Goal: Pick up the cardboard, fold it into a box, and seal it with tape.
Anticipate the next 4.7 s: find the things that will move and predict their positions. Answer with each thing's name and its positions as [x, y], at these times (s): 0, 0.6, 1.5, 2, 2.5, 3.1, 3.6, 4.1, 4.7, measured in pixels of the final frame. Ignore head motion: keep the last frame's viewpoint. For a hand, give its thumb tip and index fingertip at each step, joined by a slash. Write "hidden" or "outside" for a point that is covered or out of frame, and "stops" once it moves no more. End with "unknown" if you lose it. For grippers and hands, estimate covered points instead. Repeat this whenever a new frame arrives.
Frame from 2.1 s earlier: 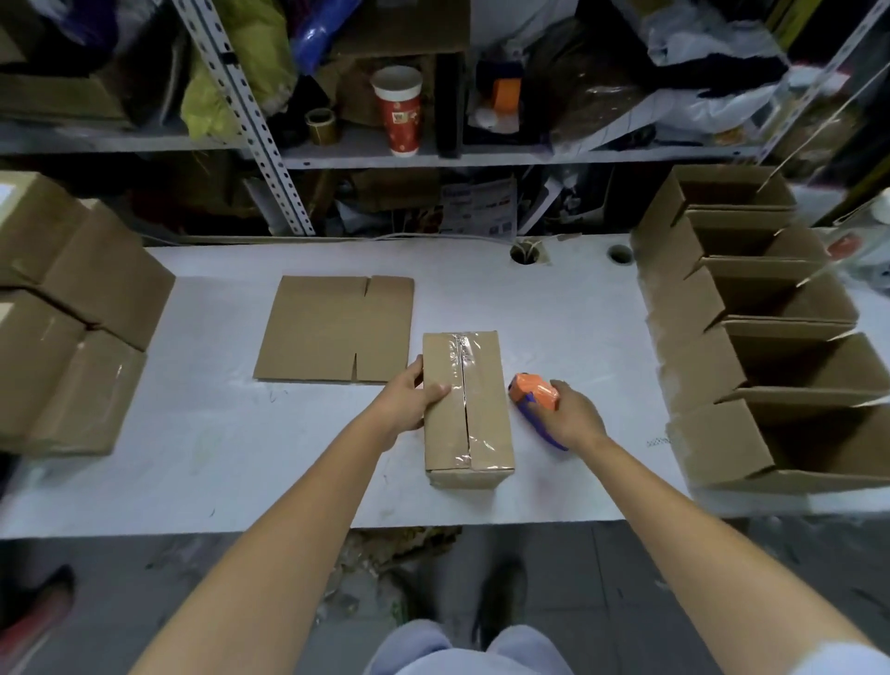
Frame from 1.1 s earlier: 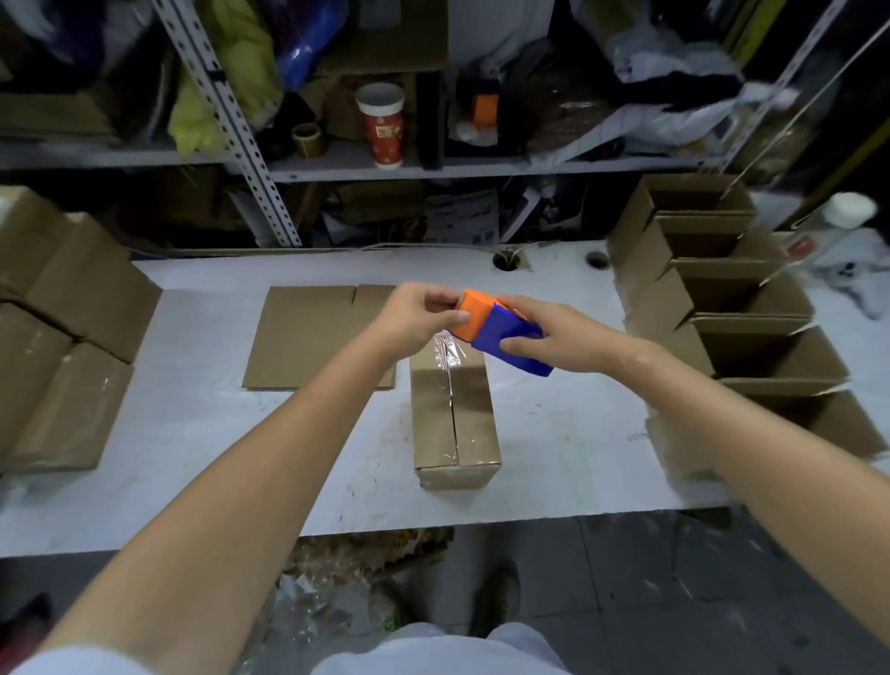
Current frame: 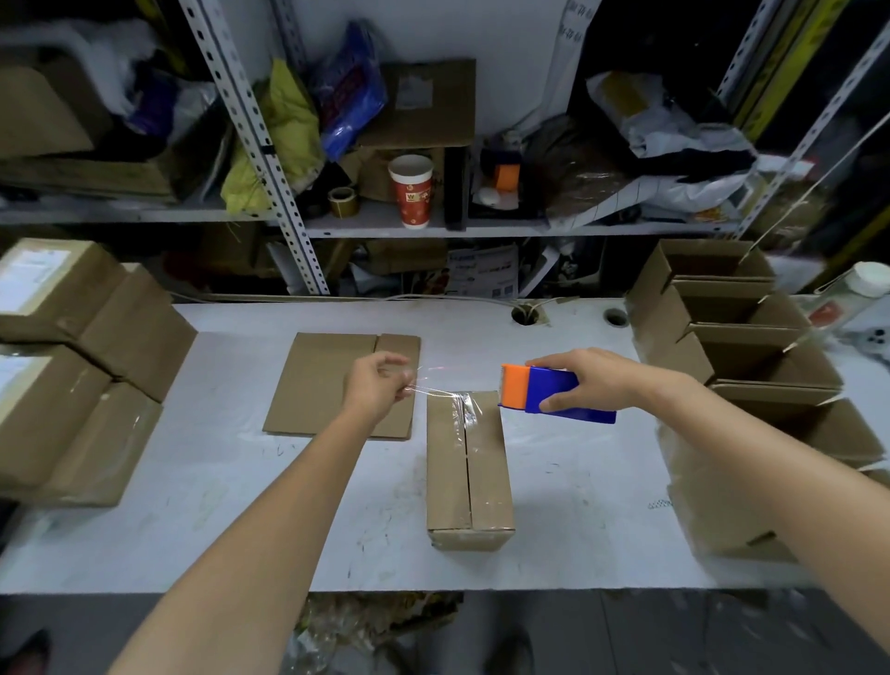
small brown cardboard box: [469, 469] [469, 469] [458, 468] [453, 467] [457, 468] [450, 436] [451, 397] [450, 373] [456, 380]
orange and blue tape dispenser: [553, 392] [548, 389] [582, 409] [535, 416] [525, 437] [559, 485] stops
left hand: [405, 378]/[405, 368] [415, 394]/[422, 394] [443, 400]/[434, 396] [447, 418]/[443, 400] [449, 417]/[442, 400] [442, 393]/[433, 362] [431, 355]/[422, 344] [448, 363]/[431, 342] [451, 366]/[440, 348]
right hand: [540, 403]/[531, 360] [535, 401]/[526, 369] [569, 418]/[560, 385] [521, 422]/[522, 393] [523, 449]/[530, 431] [533, 420]/[547, 399] [455, 362]/[480, 324] [469, 359]/[466, 338] [481, 358]/[466, 356]

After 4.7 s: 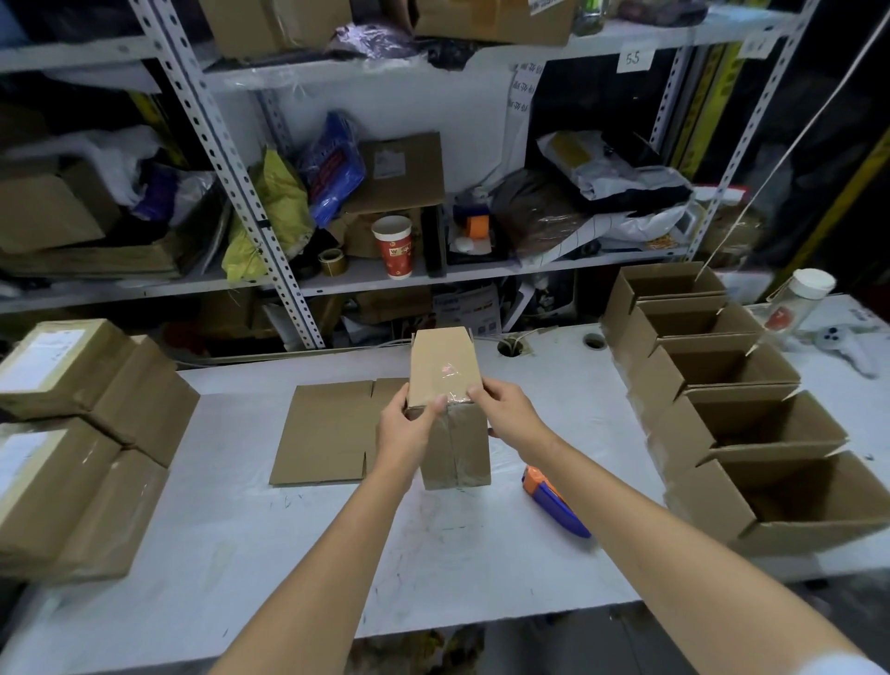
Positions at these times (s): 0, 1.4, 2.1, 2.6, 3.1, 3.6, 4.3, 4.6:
small brown cardboard box: [449, 408] [440, 436] [444, 383] [425, 394] [442, 388] [526, 352] [559, 326] [560, 326]
left hand: [443, 395]/[432, 381] [396, 377]/[384, 381] [392, 411]/[367, 380] [390, 390]/[362, 371] [388, 372]/[375, 357] [496, 344]/[479, 323] [544, 318]/[523, 300] [544, 316]/[527, 301]
right hand: [469, 385]/[456, 385] [470, 403]/[475, 381] [469, 375]/[476, 379] [465, 398]/[475, 357] [468, 392]/[488, 336] [561, 336]/[570, 320] [590, 307]/[608, 288] [592, 306]/[609, 291]

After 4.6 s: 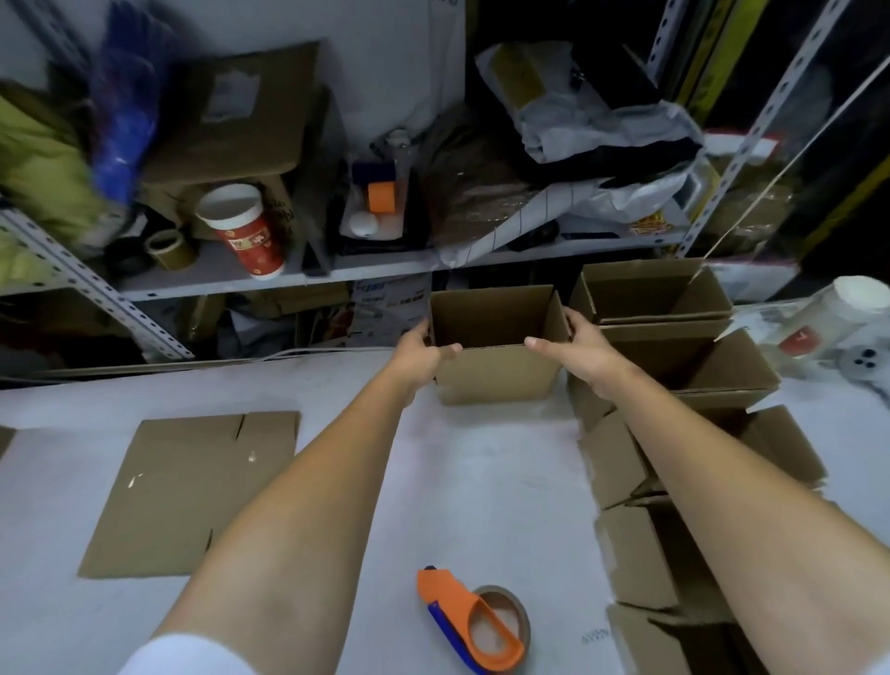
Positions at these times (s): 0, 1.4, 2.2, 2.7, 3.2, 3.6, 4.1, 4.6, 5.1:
foldable brown cardboard box: [191, 490] [191, 490] [208, 490] [153, 496] [170, 576] [206, 627] [216, 630] [225, 627] [274, 623]
left hand: [458, 350]/[440, 321] outside [129, 504]/[96, 492] [85, 509]/[78, 466] [79, 583]/[91, 533] [109, 639]/[123, 625] [80, 584]/[148, 573] [139, 630]/[144, 590] [181, 606]/[207, 579]
right hand: [527, 339]/[560, 306] outside/[245, 657] [220, 497]/[279, 466] [128, 526]/[196, 471] [204, 617]/[218, 517] [245, 609]/[264, 596] [231, 647]/[299, 538] [268, 577]/[320, 519] [321, 585]/[334, 548]

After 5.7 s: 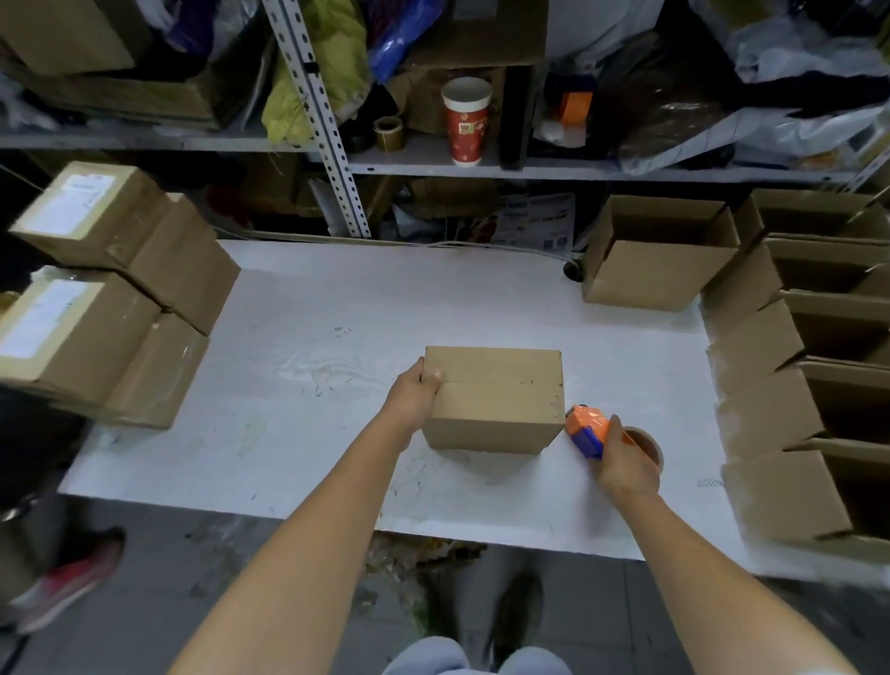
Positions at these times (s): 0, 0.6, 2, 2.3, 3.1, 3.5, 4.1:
foldable brown cardboard box: [494, 398] [496, 401] [503, 414] stops
orange and blue tape dispenser: [609, 440] [593, 334] [512, 362] [502, 368] [510, 368] [512, 368] [502, 373]
left hand: [435, 368]/[442, 361] [441, 367]/[448, 364] [460, 332]/[460, 325] [445, 348]/[452, 349] [397, 357]/[397, 354] [399, 361]/[401, 352] [414, 377]/[418, 378]
right hand: [604, 447]/[618, 427] [576, 331]/[580, 314] [508, 376]/[495, 332] [494, 381]/[482, 341] [497, 378]/[487, 339] [498, 379]/[489, 341] [480, 382]/[478, 346]

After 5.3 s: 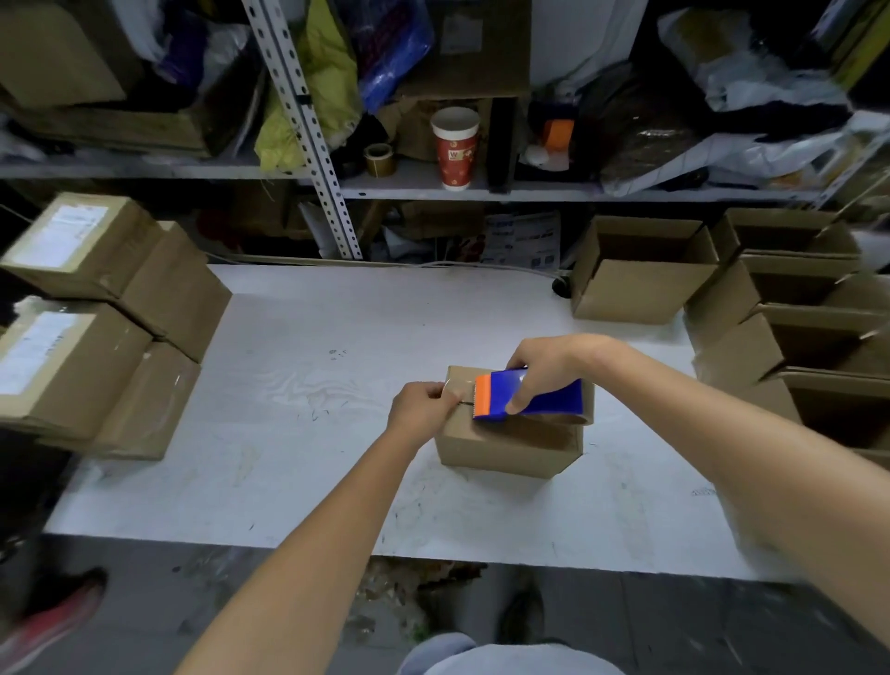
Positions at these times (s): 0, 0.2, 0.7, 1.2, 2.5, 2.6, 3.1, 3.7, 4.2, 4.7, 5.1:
foldable brown cardboard box: [510, 431] [511, 433] [513, 424] [512, 424] [464, 414] [469, 413] [478, 418] stops
orange and blue tape dispenser: [530, 397] [532, 396] [698, 430] [644, 441] [608, 400] [589, 396] [529, 383] [606, 373] [599, 360] [595, 356] [594, 347]
left hand: [453, 387]/[453, 389] [458, 388]/[452, 387] [458, 388]/[453, 386] [466, 395]/[465, 394] [457, 403]/[440, 375] [464, 404]/[444, 378] [482, 369]/[473, 350] [420, 339]/[420, 339] [434, 333]/[435, 326] [434, 328]/[438, 325] [428, 327]/[431, 330]
right hand: [507, 408]/[511, 377] [495, 403]/[513, 381] [666, 438]/[668, 403] [610, 442]/[614, 414] [583, 389]/[597, 365] [567, 388]/[581, 355] [513, 394]/[510, 345] [582, 382]/[580, 338] [578, 370]/[582, 330] [575, 366]/[583, 329] [572, 353]/[579, 324]

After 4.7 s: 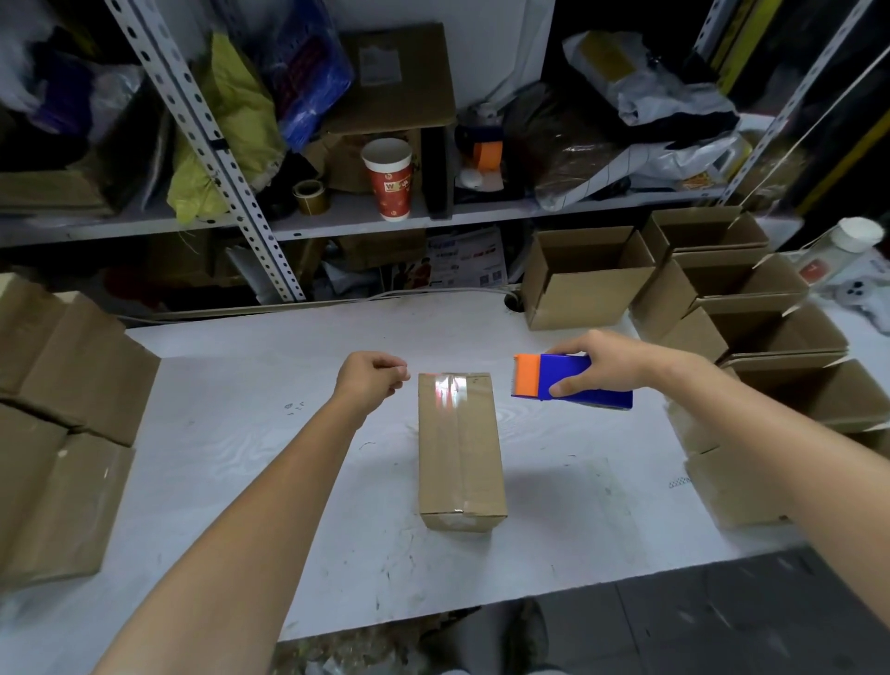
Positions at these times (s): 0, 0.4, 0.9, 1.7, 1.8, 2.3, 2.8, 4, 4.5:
foldable brown cardboard box: [462, 450] [462, 450] [470, 454] [468, 456] [467, 455] [467, 455] [462, 434] [456, 344] [467, 338]
orange and blue tape dispenser: [570, 380] [568, 370] [550, 377] [558, 386] [550, 389] [540, 430] [558, 465] stops
left hand: [399, 371]/[403, 367] [393, 370]/[397, 373] [411, 385]/[406, 378] [452, 394]/[451, 391] [455, 391]/[452, 388] [456, 390]/[452, 392] [439, 376]/[443, 367] [444, 359]/[414, 330] [461, 351]/[435, 321]
right hand: [550, 390]/[549, 350] [545, 378]/[544, 344] [524, 384]/[529, 352] [533, 396]/[529, 366] [528, 398]/[527, 373] [549, 440]/[544, 412] [527, 383]/[528, 367] [480, 353]/[478, 310] [496, 347]/[488, 318]

